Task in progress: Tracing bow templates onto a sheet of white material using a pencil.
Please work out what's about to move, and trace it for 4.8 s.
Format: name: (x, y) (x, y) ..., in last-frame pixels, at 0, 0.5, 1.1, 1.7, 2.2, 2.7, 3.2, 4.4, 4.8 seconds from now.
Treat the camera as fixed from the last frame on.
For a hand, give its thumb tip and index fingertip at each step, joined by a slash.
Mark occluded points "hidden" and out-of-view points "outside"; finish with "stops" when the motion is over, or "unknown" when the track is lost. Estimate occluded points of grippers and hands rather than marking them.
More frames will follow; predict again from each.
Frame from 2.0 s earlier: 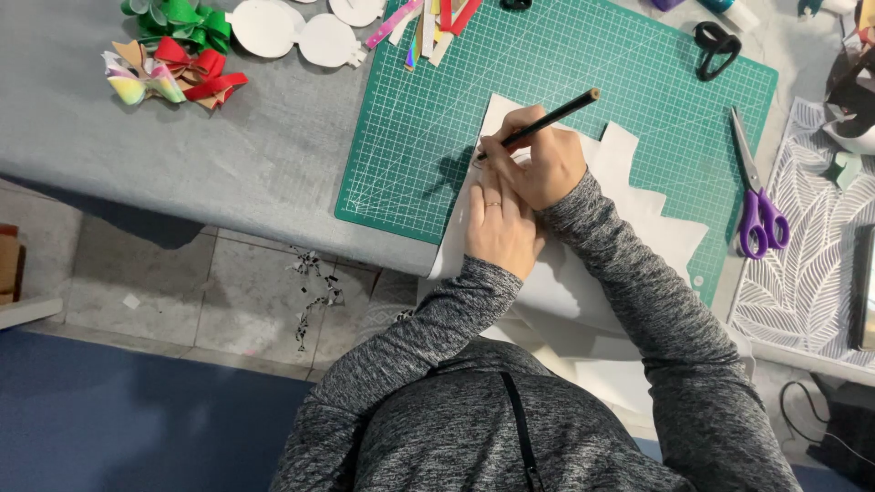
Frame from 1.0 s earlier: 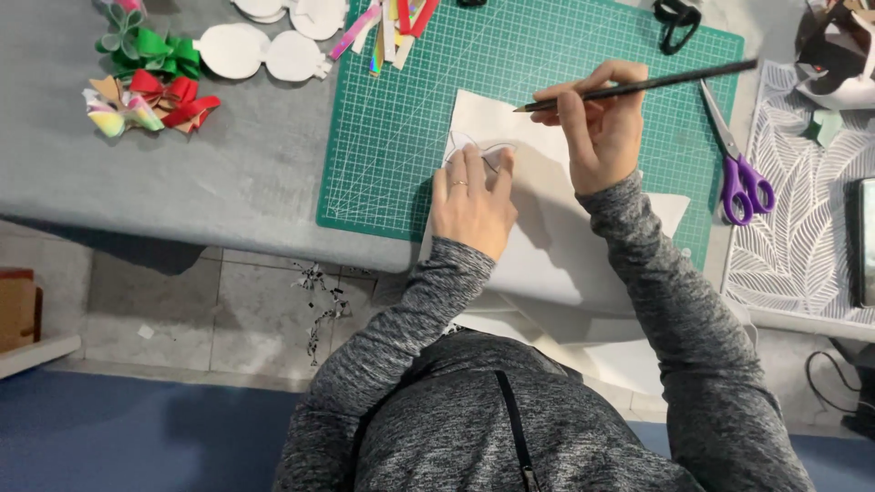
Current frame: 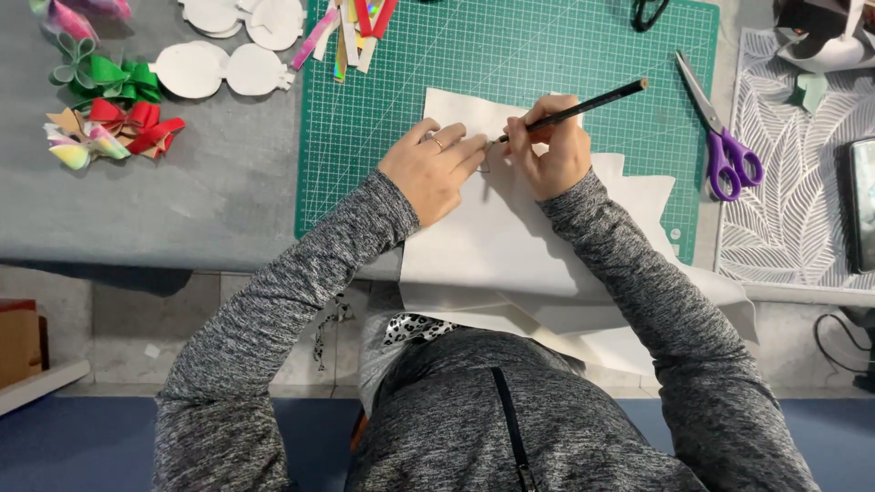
black pencil: (570, 113) (560, 127) (560, 129) (526, 191) (577, 143) (524, 140) (520, 140) (567, 137) (579, 123)
left hand: (456, 179)/(477, 148) (458, 175)/(482, 146) (458, 189)/(479, 144) (459, 152)/(486, 141) (455, 162)/(486, 158) (450, 161)/(468, 152) stops
right hand: (515, 120)/(535, 111) (502, 137)/(524, 128) (507, 142)/(526, 134) (511, 171)/(491, 163) (525, 136)/(535, 122) (472, 146)/(493, 137) (471, 145)/(492, 139) (509, 151)/(530, 141) (525, 141)/(545, 132)

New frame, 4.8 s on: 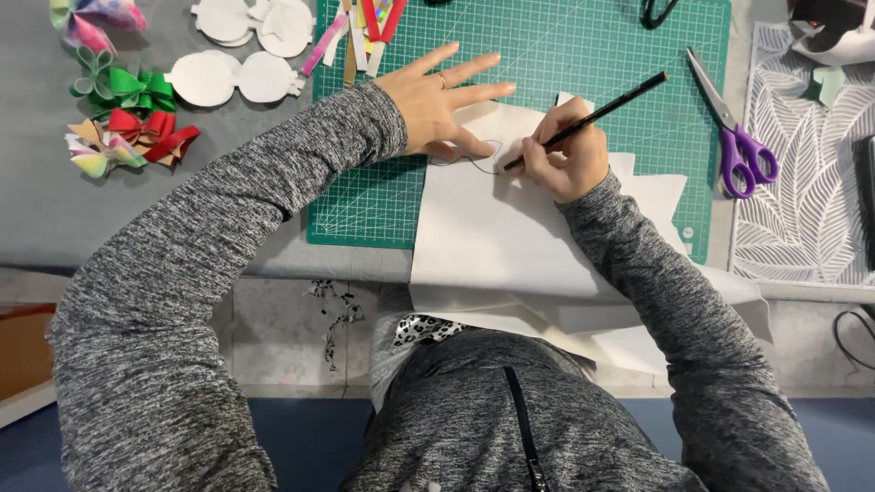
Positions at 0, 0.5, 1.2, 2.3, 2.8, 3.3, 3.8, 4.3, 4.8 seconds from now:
black pencil: (584, 122) (617, 98) (605, 122) (617, 132) (645, 192) (685, 274) (705, 300) (723, 213) (711, 209)
large sheet of white material: (535, 239) (535, 239) (535, 239) (535, 239) (524, 232) (534, 237) (533, 236) (549, 224) (529, 215)
small white bow template: (473, 156) (467, 152) (484, 107) outside outside stops
left hand: (450, 160)/(485, 156) (446, 150)/(472, 138) (460, 119)/(455, 106) outside (446, 170)/(433, 98) (440, 138)/(419, 116) (434, 132)/(408, 112) (433, 103)/(412, 64) (404, 334)/(376, 320)
right hand: (530, 141)/(550, 132) (565, 103)/(587, 92) (570, 86)/(562, 59) (613, 52)/(585, 50) (622, 151)/(640, 122) (624, 258)/(663, 245) (667, 266)/(695, 277) (668, 193)/(711, 203) (660, 196)/(699, 200)

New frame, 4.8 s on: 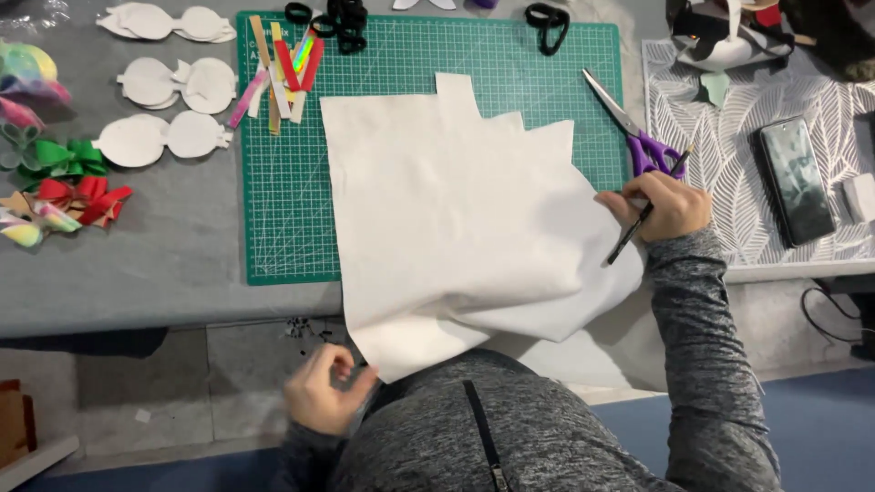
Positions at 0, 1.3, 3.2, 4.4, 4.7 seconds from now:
black pencil: (648, 206) (636, 196) (550, 62) (519, 238) (529, 179)
brown four-petal cardboard template: hidden hidden (470, 4) (446, 196) (447, 197)
left hand: (383, 363)/(354, 353) (331, 335)/(311, 334) (470, 244)/(453, 186) (411, 227)/(388, 197) (411, 224)/(397, 196)
right hand: (602, 200)/(636, 199) (585, 204)/(622, 189) (542, 20)/(521, 0) (477, 238)/(498, 208) (490, 205)/(494, 163)

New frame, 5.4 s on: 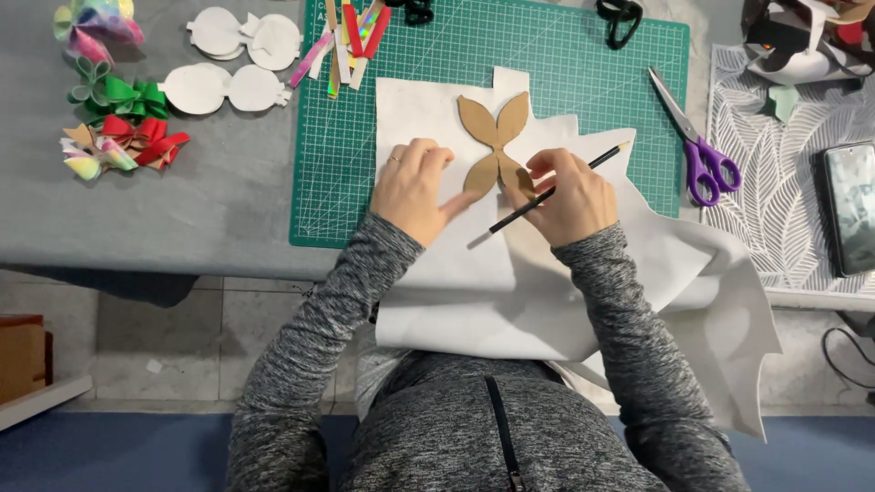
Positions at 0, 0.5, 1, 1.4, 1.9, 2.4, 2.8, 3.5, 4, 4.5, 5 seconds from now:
black pencil: (550, 194) (538, 193) (539, 190) (542, 192) (540, 193) (541, 192) (543, 188) (549, 184) (548, 183) (565, 178) (584, 173)
left hand: (469, 193)/(446, 158) (472, 195)/(455, 170) (471, 193)/(450, 170) (472, 206)/(448, 174) (467, 198)/(449, 176) (483, 161)/(483, 116) (488, 167)/(489, 127) (494, 173)/(492, 125) (496, 173)/(488, 124) (495, 169)/(488, 129) (494, 173)/(491, 136)
right hand: (508, 193)/(536, 169) (497, 193)/(517, 169) (501, 188)/(519, 165) (501, 190)/(521, 167) (502, 191)/(521, 167) (500, 188)/(520, 164) (504, 186)/(523, 164) (511, 179)/(527, 157) (510, 180)/(526, 158) (523, 178)/(544, 151) (546, 173)/(574, 137)

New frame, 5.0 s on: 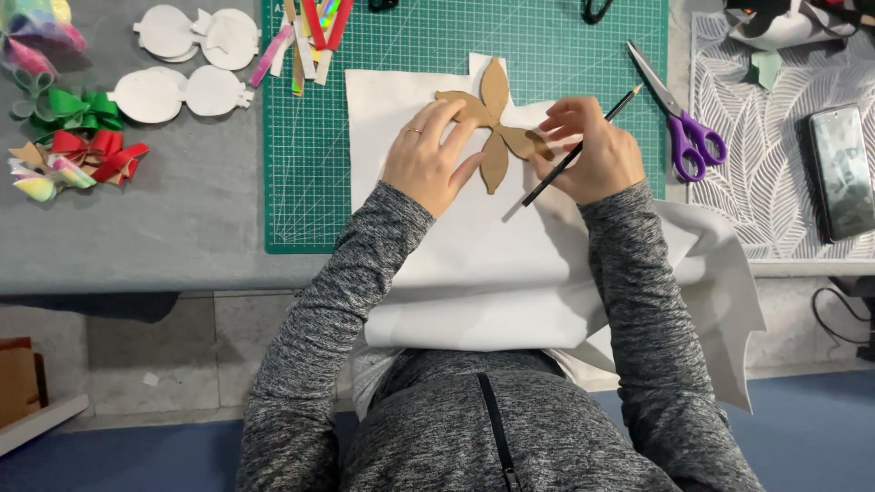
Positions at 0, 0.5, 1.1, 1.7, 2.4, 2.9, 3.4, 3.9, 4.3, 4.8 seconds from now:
black pencil: (574, 152) (588, 155) (595, 137) (616, 138) stops
left hand: (480, 158)/(473, 119) (458, 141)/(451, 95) (462, 142)/(459, 93) (463, 137)/(461, 87) (471, 136)/(463, 105) (471, 134)/(462, 105) (470, 132)/(460, 105) (468, 132)/(460, 104) (472, 137)/(465, 101) (504, 139)/(503, 91)
right hand: (535, 154)/(562, 113) (543, 160)/(568, 130) (554, 145)/(570, 116) (572, 144)/(593, 112) (575, 139)/(581, 131) stops

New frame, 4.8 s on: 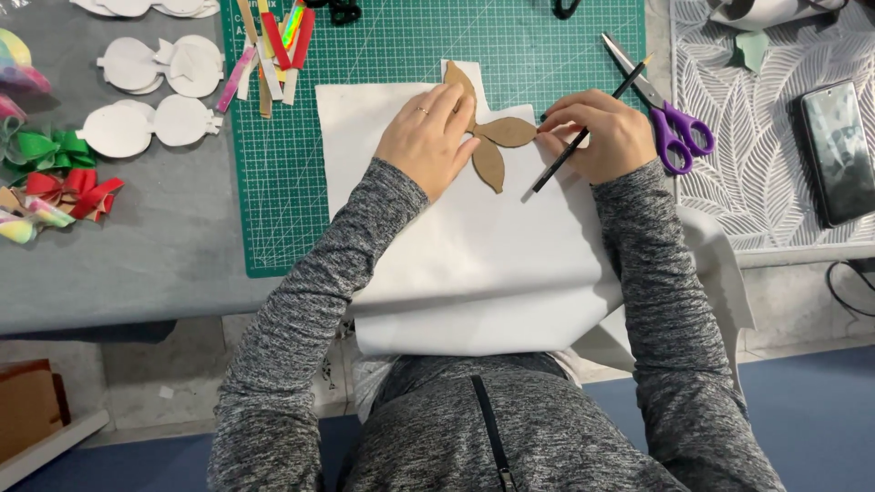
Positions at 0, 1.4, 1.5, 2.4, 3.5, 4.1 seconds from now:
black pencil: (587, 130) (650, 57) (642, 60) (602, 90) (518, 42) outside
left hand: (476, 144)/(468, 96) (503, 177)/(513, 123) (504, 177)/(518, 124) (505, 174)/(518, 122) (502, 179)/(503, 135) (504, 179)/(502, 136)
right hand: (542, 136)/(551, 127) (590, 82)/(601, 65) (579, 86)/(596, 72) (555, 101)/(578, 85) (480, 73)/(502, 51) (454, 15)/outside

